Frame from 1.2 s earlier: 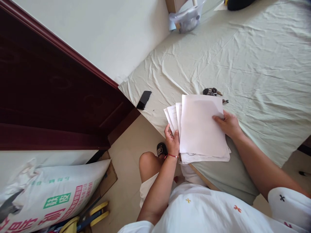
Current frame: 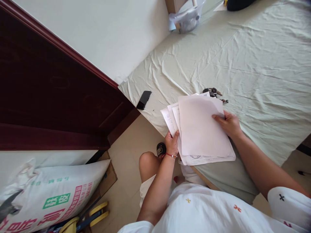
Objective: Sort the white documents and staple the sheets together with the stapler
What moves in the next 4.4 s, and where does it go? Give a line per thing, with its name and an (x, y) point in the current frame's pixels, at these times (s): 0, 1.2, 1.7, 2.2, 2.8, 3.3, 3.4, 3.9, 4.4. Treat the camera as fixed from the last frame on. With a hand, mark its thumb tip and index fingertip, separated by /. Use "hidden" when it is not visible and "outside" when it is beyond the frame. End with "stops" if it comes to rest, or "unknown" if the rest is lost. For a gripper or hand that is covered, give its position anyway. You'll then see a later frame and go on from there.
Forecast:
blank white sheet: (203, 126) hidden hidden (237, 113) (207, 123) (205, 123) (203, 123) (203, 125) (202, 125)
left hand: (178, 130)/(176, 129) (177, 130)/(178, 128) (177, 130)/(177, 130) (176, 131)/(176, 129) (177, 130)/(172, 124) (172, 129)/(175, 130) (173, 130)/(176, 130) (173, 130)/(173, 128) (176, 131)/(178, 132)

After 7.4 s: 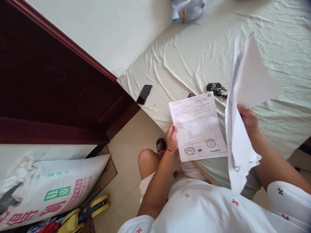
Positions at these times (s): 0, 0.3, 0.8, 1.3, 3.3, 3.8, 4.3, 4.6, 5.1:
stack of white documents: (198, 127) (197, 127) (201, 132) (200, 131) (200, 127) (200, 128) (193, 130) (200, 130) (201, 128)
blank white sheet: (252, 100) (245, 101) (207, 117) (205, 114) (281, 113) (279, 103) (226, 118) (204, 125) (202, 128)
right hand: (235, 106)/(235, 104) (235, 105)/(238, 104) (220, 108)/(220, 113) (218, 108)/(219, 110) (246, 104)/(242, 108) (243, 103)/(240, 105) (227, 108)/(232, 112) (216, 114)/(214, 113) (211, 117)/(212, 118)

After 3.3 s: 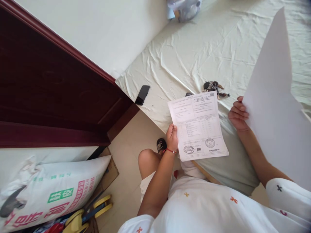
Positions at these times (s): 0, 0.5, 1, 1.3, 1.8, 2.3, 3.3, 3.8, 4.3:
stack of white documents: (198, 126) (198, 127) (192, 129) (198, 129) (199, 127) (199, 128) (199, 127) (199, 128) (203, 137)
blank white sheet: (277, 110) (274, 100) (223, 116) (202, 124) (200, 127) (200, 128) (199, 127) (199, 128) (203, 137)
left hand: (176, 125)/(179, 126) (176, 126)/(178, 126) (175, 125)/(178, 126) (175, 126)/(178, 125) (175, 125)/(179, 124) (175, 126)/(179, 125) (176, 126)/(179, 128) (176, 126)/(179, 128) (180, 130)/(182, 135)
right hand: (242, 101)/(238, 106) (239, 101)/(237, 103) (224, 107)/(229, 110) (213, 113)/(212, 112) (208, 116)/(209, 117) (210, 114)/(210, 117) (213, 110)/(214, 111) (213, 115)/(208, 115) (210, 107)/(203, 101)

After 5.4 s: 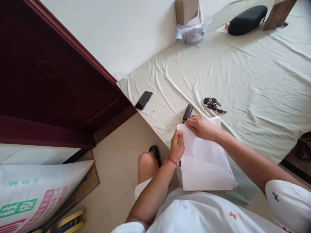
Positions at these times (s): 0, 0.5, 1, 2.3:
left hand: (183, 130)/(184, 130) (180, 132)/(183, 133) (181, 128)/(183, 133) (176, 124)/(174, 130)
right hand: (186, 125)/(185, 128) (182, 129)/(175, 126) (186, 126)/(186, 130) (210, 121)/(207, 123)

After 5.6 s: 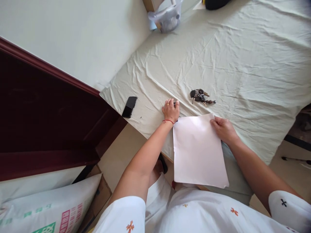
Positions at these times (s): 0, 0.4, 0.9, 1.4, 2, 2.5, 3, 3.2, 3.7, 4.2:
stack of white documents: (199, 151) (211, 153) (186, 157) (184, 173) (191, 174) (177, 162) (177, 164) (176, 164) (171, 166) (160, 165)
blank white sheet: (199, 151) (211, 153) (186, 157) (184, 173) (191, 174) (178, 161) (182, 166) (182, 165) (178, 163) (167, 160)
left hand: (177, 100)/(176, 98) (159, 127)/(167, 122) (172, 171)/(174, 163) (174, 197)/(177, 185) (186, 198)/(187, 190) (182, 190)/(182, 184) (184, 193)/(180, 186) (180, 192)/(176, 183) (176, 196)/(176, 188) (172, 195)/(174, 191)
right hand: (210, 121)/(215, 127) (223, 122)/(217, 124) (191, 124)/(190, 124) unknown

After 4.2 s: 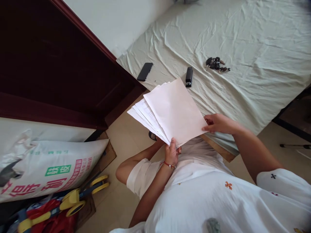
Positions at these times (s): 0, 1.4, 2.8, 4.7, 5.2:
stack of white documents: (169, 115) (175, 110) (183, 114) (186, 115) (186, 116)
blank white sheet: (176, 112) (185, 107) (236, 85) hidden hidden
left hand: (176, 137)/(177, 141) (183, 132)/(177, 134) (186, 136)/(184, 135) stops
right hand: (201, 129)/(204, 126) (213, 124)/(212, 117) (232, 91)/(225, 92) unknown

